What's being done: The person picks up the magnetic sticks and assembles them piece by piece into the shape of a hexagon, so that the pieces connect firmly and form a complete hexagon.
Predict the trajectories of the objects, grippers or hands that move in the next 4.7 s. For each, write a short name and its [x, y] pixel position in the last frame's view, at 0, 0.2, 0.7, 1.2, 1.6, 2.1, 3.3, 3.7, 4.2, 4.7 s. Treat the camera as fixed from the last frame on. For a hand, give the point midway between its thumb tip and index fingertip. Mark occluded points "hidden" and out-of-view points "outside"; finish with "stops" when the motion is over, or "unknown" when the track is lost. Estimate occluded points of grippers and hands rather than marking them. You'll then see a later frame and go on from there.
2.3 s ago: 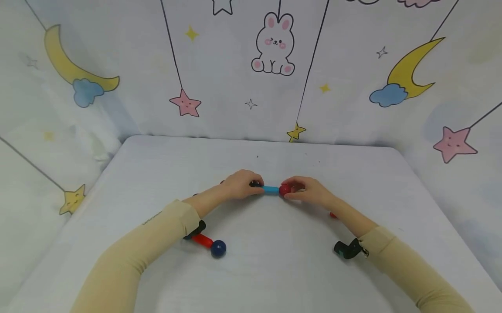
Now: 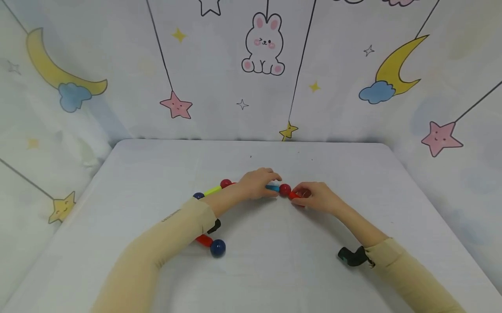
chain of colorful magnetic sticks and balls: [228, 184] [229, 186] [229, 186] [232, 194] [233, 198] [239, 207] [242, 213] [243, 214] [246, 215] [254, 211]
red magnetic stick: [296, 196] [296, 195] [296, 196] [291, 206] [289, 204] [277, 218] [270, 228] [269, 228] [271, 231] [281, 221]
left hand: [281, 189] [275, 192] [232, 248] [224, 249] [233, 248] [251, 247] [260, 243] [242, 198] [243, 190] [246, 187]
right hand: [295, 198] [295, 199] [295, 199] [291, 198] [290, 201] [280, 217] [273, 231] [264, 234] [263, 241] [271, 223]

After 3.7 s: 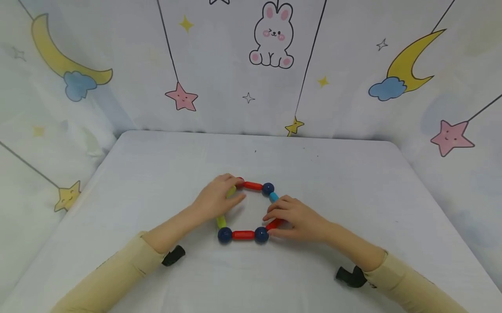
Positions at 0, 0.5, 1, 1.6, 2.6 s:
chain of colorful magnetic sticks and balls: [248, 210] [251, 210] [258, 207] [259, 205] [262, 202]
red magnetic stick: [274, 224] [275, 227] [285, 217] [284, 218] [287, 216]
left hand: [246, 194] [248, 185] [251, 183] [249, 182] [234, 195]
right hand: [268, 230] [267, 237] [276, 219] [284, 199] [291, 197]

